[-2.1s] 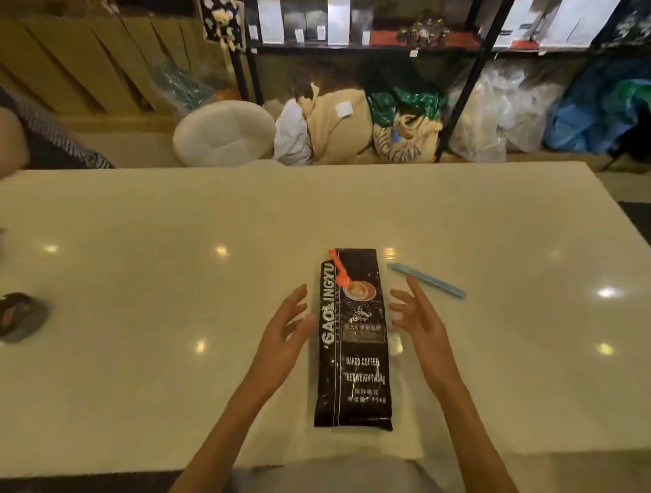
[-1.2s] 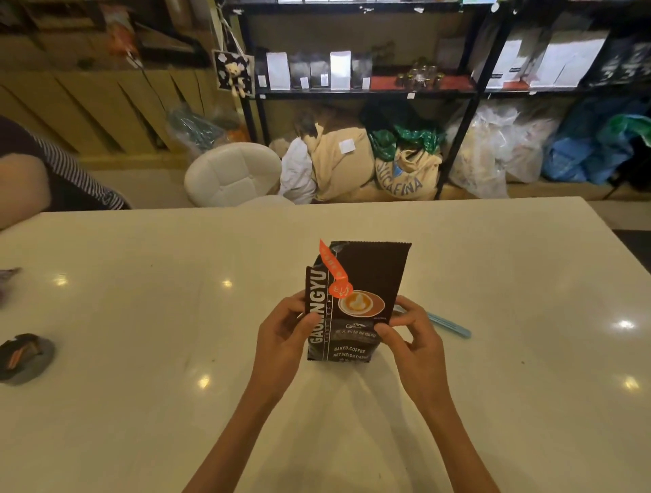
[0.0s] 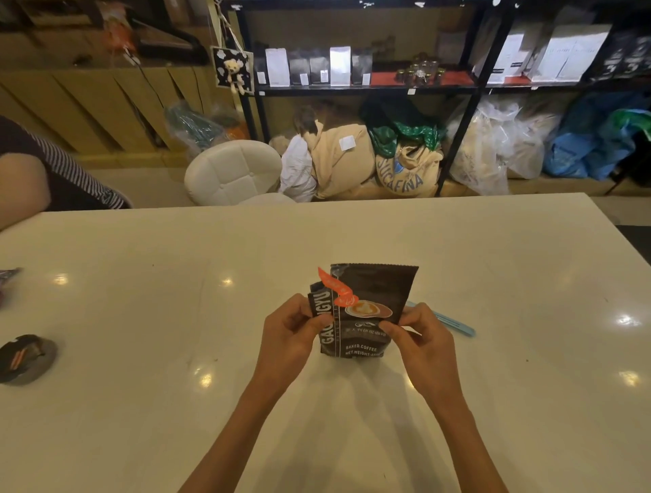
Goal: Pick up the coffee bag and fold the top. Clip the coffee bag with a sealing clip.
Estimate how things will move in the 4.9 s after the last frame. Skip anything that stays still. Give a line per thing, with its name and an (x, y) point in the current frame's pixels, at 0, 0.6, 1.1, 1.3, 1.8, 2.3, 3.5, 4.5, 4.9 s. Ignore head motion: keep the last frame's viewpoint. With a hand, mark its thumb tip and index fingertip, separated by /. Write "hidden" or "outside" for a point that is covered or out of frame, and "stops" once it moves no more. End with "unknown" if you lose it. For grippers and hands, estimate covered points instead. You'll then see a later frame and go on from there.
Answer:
dark brown coffee bag: (358, 316) (353, 290) (342, 340) (338, 346) (337, 342) (335, 343) (330, 333) (345, 339) (345, 339)
light blue sealing clip: (444, 319) (444, 319) (444, 319) (444, 319) (444, 319) (420, 303) (417, 292) (340, 295) (341, 297)
left hand: (322, 318)/(318, 316) (331, 286)/(337, 255) (320, 307)/(335, 303) (311, 294)/(325, 294) (310, 291)/(303, 276) (318, 303)/(335, 303) (314, 304)/(310, 271) (331, 305)/(309, 273) (330, 303)/(318, 286)
right hand: (384, 325)/(394, 331) (387, 287)/(390, 265) (336, 311)/(348, 294) (347, 292)/(375, 272) (375, 287)/(351, 313) (430, 311)/(424, 303) (450, 310)/(448, 301) (362, 297)/(370, 279) (366, 296)/(370, 280)

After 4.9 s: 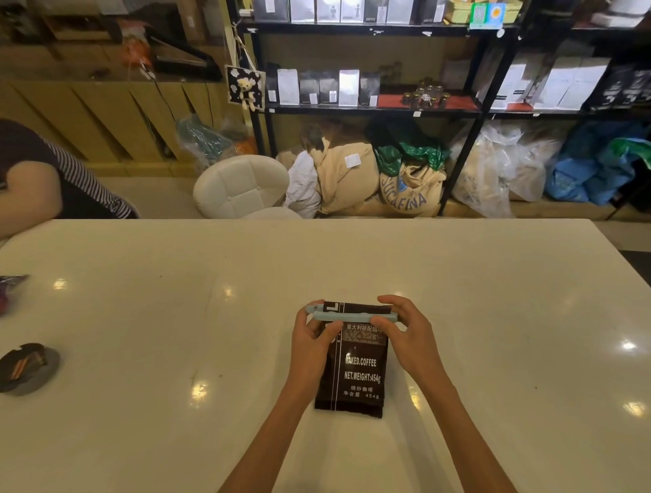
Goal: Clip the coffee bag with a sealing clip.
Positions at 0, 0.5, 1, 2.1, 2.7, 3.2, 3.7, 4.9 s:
dark brown coffee bag: (354, 359) (356, 357) (354, 357) (352, 356) (364, 352) (337, 333) (346, 299) (363, 318)
light blue sealing clip: (352, 316) (355, 314) (354, 313) (348, 312) (366, 307) (327, 290) (340, 257) (344, 277)
left hand: (339, 321)/(327, 303) (337, 311)/(332, 306) (338, 307)/(334, 296) (326, 309)/(325, 303) (358, 317)/(351, 302) (321, 300)/(320, 292) (331, 293)/(334, 294) (345, 303)/(346, 294)
right hand: (375, 316)/(379, 299) (366, 315)/(374, 308) (360, 314)/(369, 309) (354, 313)/(365, 310) (375, 308)/(381, 306) (349, 304)/(349, 302) (368, 280)/(358, 284) (346, 255)/(339, 262)

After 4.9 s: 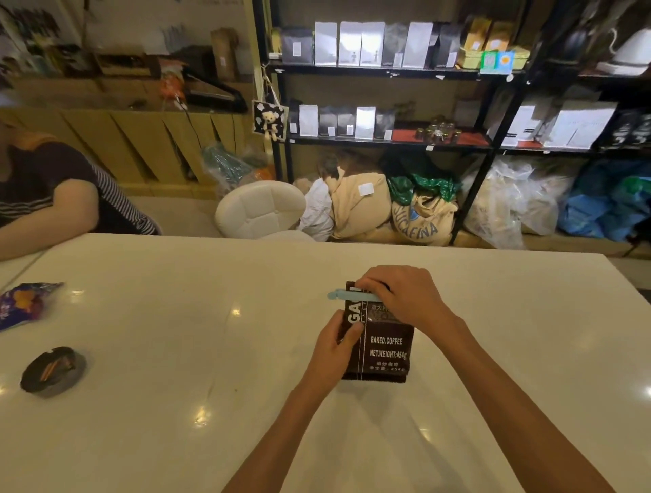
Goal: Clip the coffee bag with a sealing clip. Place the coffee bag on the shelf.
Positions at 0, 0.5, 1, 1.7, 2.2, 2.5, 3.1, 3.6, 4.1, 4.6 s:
dark brown coffee bag: (379, 338) (402, 353) (412, 348) outside outside outside outside outside outside (518, 116)
light blue sealing clip: (363, 297) (402, 333) (407, 323) outside outside outside outside outside (644, 121) (506, 104)
left hand: (361, 322)/(363, 315) (391, 350)/(380, 324) (408, 346)/(391, 321) outside outside outside outside outside (641, 143)/(637, 139) (506, 120)/(502, 119)
right hand: (365, 276)/(358, 283) (416, 341)/(415, 315) (424, 352)/(427, 328) outside outside outside outside outside outside (526, 94)/(511, 94)

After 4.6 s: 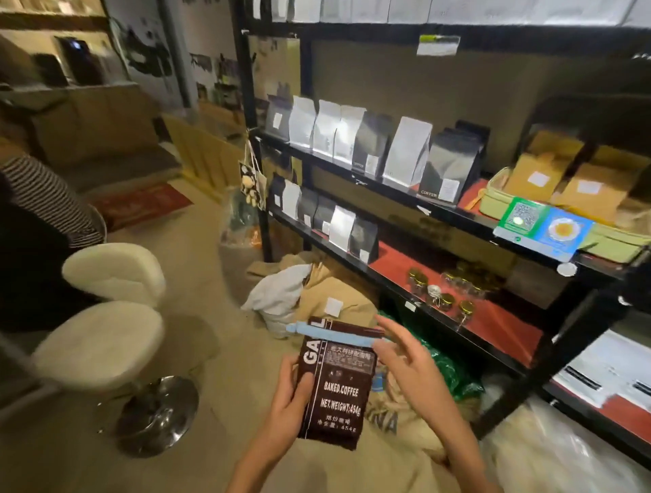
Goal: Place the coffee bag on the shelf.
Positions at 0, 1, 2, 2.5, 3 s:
dark brown coffee bag: (338, 383) (378, 227) (381, 248) stops
light blue sealing clip: (333, 335) (384, 221) (385, 237) (387, 239) (387, 242)
left hand: (311, 372)/(312, 362) (374, 234)/(382, 226) stops
right hand: (375, 345)/(373, 319) (383, 219)/(389, 221) (385, 240)/(389, 235) (386, 242)/(390, 235) (386, 243)/(397, 237)

